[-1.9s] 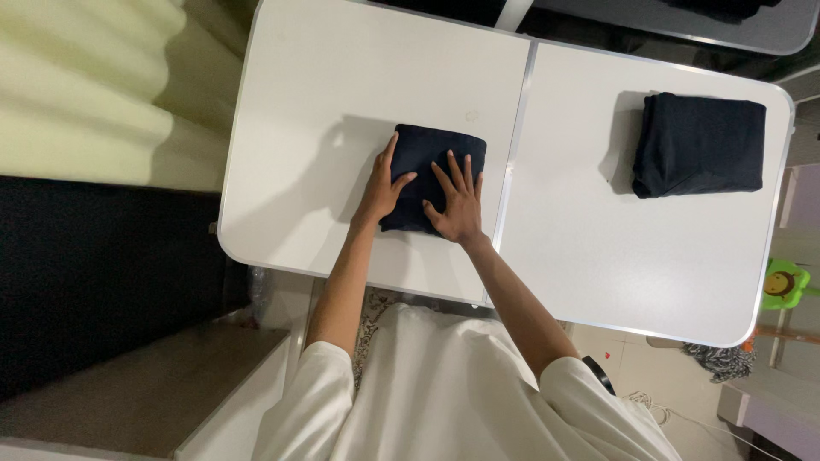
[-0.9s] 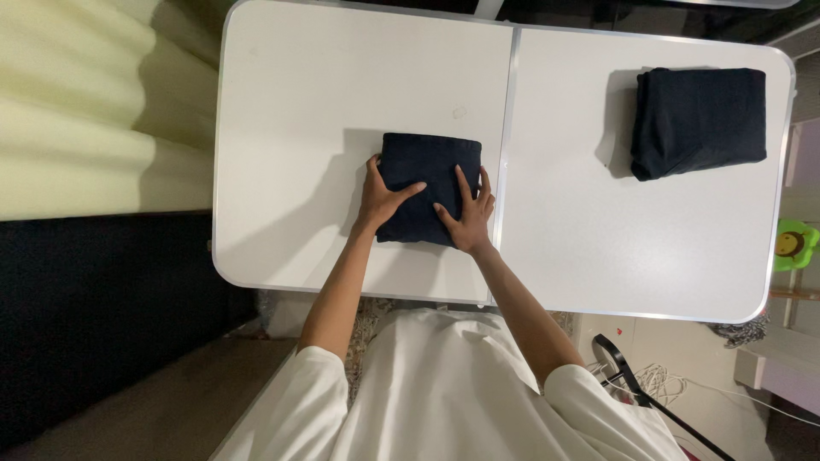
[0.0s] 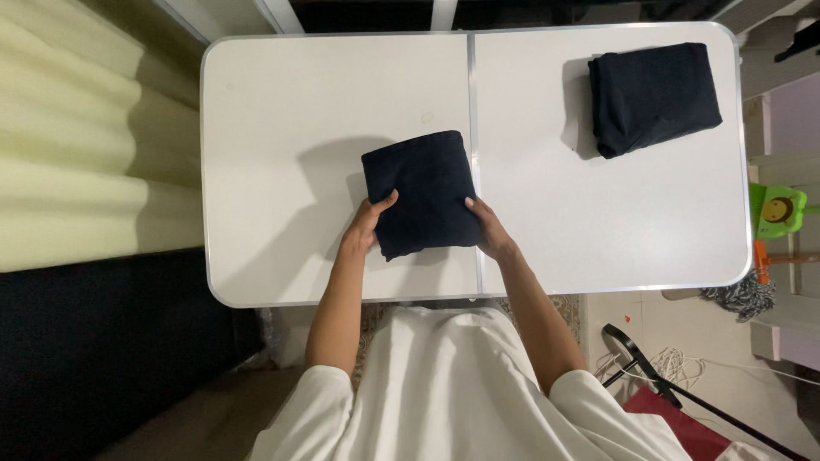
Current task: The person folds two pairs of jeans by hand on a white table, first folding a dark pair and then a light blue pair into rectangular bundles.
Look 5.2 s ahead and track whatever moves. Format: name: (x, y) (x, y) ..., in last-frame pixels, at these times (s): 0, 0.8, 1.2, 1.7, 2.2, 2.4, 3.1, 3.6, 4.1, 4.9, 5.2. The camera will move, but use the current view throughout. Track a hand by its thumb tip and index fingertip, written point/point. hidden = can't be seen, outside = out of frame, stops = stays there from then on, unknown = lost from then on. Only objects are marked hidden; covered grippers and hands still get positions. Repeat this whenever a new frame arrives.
folded navy jeans: (422, 195) (462, 207) (456, 206) (456, 209) (456, 211) (461, 216) (580, 195) (683, 152) (693, 105) (694, 94) (721, 74)
folded near-black jeans: (655, 99) (655, 99) (655, 99) (655, 99) (655, 99) (655, 99) (655, 99) (655, 99) hidden hidden (678, 138)
left hand: (397, 192)/(397, 187) (476, 205)/(456, 177) (461, 199)/(450, 178) (452, 201)/(429, 173) (442, 202)/(412, 205) (450, 213)/(436, 217) (580, 194)/(550, 186) (702, 149)/(651, 149) (710, 91)/(656, 108) (741, 75)/(676, 85) (783, 46)/(720, 58)
right hand: (469, 199)/(459, 198) (478, 232)/(490, 235) (469, 202)/(471, 172) (472, 200)/(498, 168) (490, 208)/(501, 217) (490, 214)/(502, 223) (630, 201)/(635, 194) (754, 157)/(747, 147) (766, 98)/(769, 95) (771, 80)/(768, 81) (810, 58)/(806, 57)

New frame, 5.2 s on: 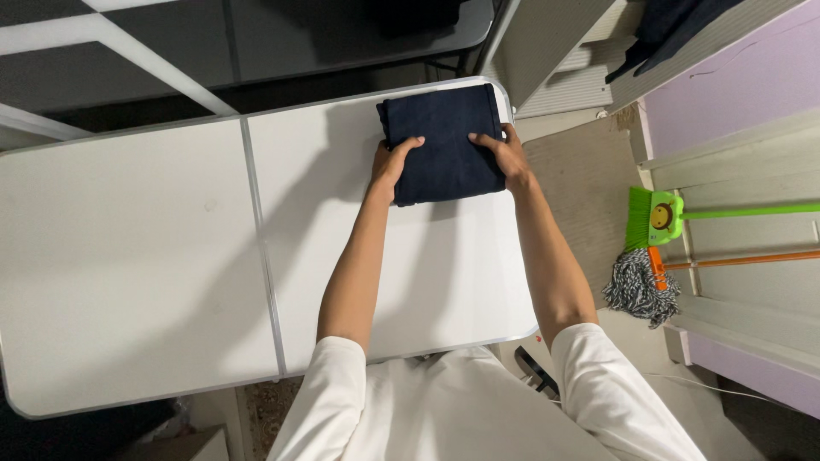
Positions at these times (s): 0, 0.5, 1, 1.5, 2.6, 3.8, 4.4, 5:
folded navy jeans: (443, 143) (449, 125) stops
folded near-black jeans: (442, 200) hidden hidden hidden (487, 128) stops
left hand: (423, 140)/(408, 142) (424, 110)/(377, 97) (448, 133)/(428, 105) (466, 229)/(468, 202) (659, 271)/(672, 240) (750, 106)/(766, 67) outside outside
right hand: (472, 139)/(494, 127) (478, 114)/(519, 89) (465, 130)/(474, 99) (470, 225)/(473, 198) (655, 272)/(673, 238) (763, 101)/(770, 69) outside outside

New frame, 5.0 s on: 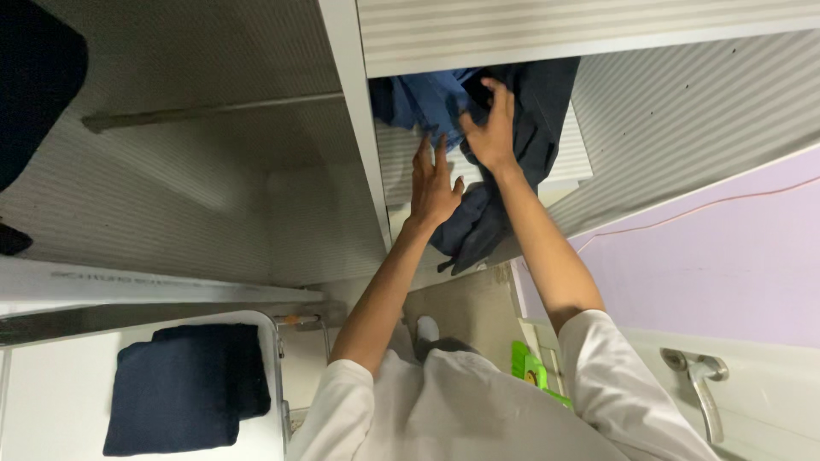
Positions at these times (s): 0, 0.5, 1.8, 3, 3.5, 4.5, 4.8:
light blue jeans: (429, 102) (439, 117) (472, 307) outside outside outside outside
left hand: (461, 178)/(440, 134) (458, 161)/(435, 114) (414, 294)/(430, 253) outside outside outside outside
right hand: (464, 112)/(484, 80) (444, 49)/(449, 25) (521, 346)/(497, 319) outside outside outside outside

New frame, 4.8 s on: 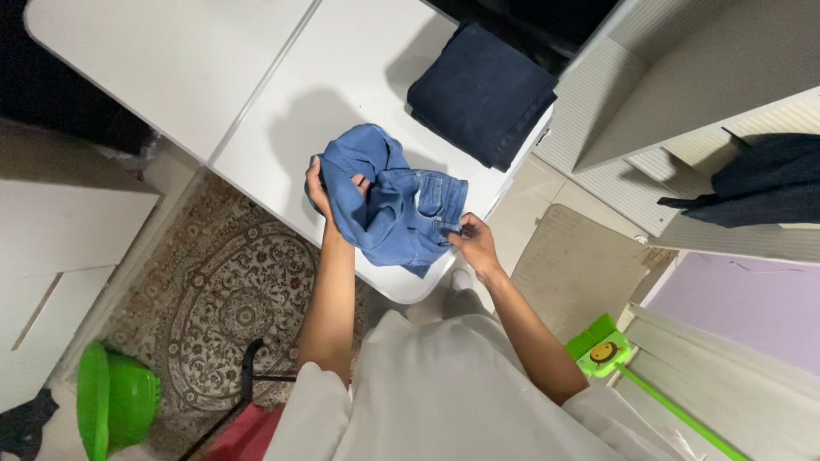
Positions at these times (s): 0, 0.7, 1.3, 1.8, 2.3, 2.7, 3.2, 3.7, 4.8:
light blue jeans: (388, 205) (362, 114) (368, 136) (344, 77) outside (314, 0) (310, 22) outside outside
left hand: (314, 158)/(339, 150) (310, 51)/(341, 53) (309, 38)/(326, 59) outside outside outside outside outside outside
right hand: (447, 236)/(454, 229) (423, 187)/(425, 199) (425, 213)/(422, 207) (401, 130)/(412, 139) (387, 73)/(389, 74) (424, 106)/(420, 112) (381, 102)/(413, 134) (394, 68)/(404, 83) outside

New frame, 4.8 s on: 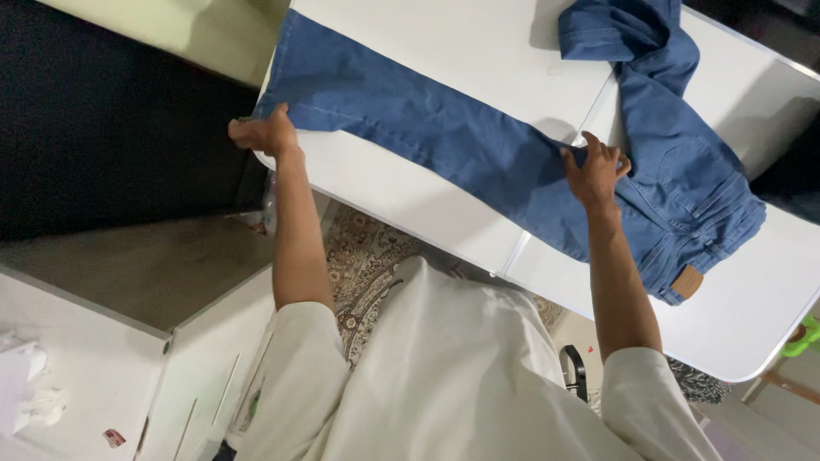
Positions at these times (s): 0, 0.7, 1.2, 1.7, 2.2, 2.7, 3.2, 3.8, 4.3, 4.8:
light blue jeans: (589, 199) (596, 196) (594, 202) (594, 202) (594, 202) (594, 202) (605, 196) (612, 195) (649, 197) (615, 181)
left hand: (279, 107)/(232, 116) (423, 154)/(383, 114) (428, 144)/(413, 104) (427, 132)/(411, 96) (525, 210)/(533, 171) (515, 187)/(508, 152) (563, 70)/(563, 18) (582, 61)/(567, 40) (568, 68)/outside (510, 68)/(530, 27)
right hand: (563, 155)/(581, 141) (570, 139)/(605, 124) (484, 201)/(491, 172) (591, 231)/(618, 212) (611, 257)/(649, 244) (646, 268)/(674, 261) (658, 247)/(708, 245) (650, 249)/(698, 244) (649, 246)/(696, 241) (625, 175)/(655, 153)

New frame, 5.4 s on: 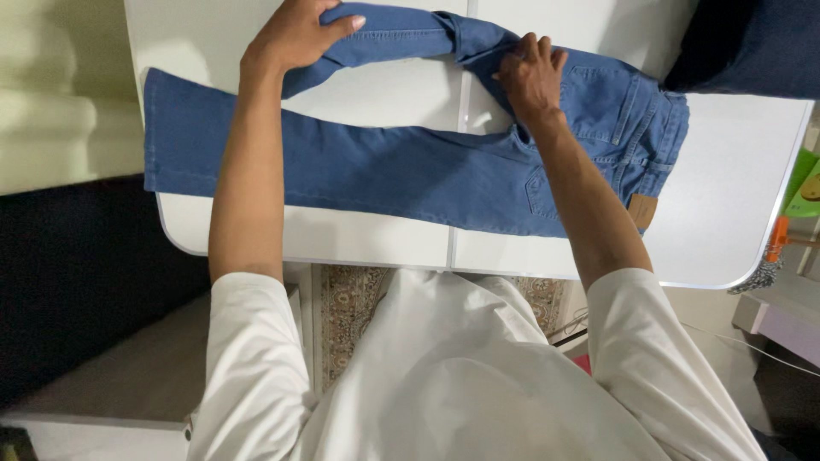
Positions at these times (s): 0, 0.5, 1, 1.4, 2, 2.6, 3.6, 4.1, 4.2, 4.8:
light blue jeans: (487, 147) (491, 148) (494, 148) (478, 150) (477, 138) (452, 122) (470, 136) (470, 136) (470, 136) (500, 150)
left hand: (363, 29)/(342, 18) (322, 65)/(282, 7) (310, 93)/(298, 82) (260, 67)/(220, 63) (168, 56)/(174, 65) (205, 24)/(187, 12) (204, 52)/(150, 58) (293, 148)/(267, 125) (297, 147)/(270, 125) (302, 161)/(273, 140)
right hand: (496, 77)/(506, 56) (549, 46)/(550, 44) (520, 76)/(534, 52) (497, 134)/(514, 80) (502, 138)/(509, 90) (492, 142)/(509, 85) (522, 122)/(545, 89) (550, 186)/(584, 161) (556, 190)/(590, 165) (700, 117)/(703, 131)

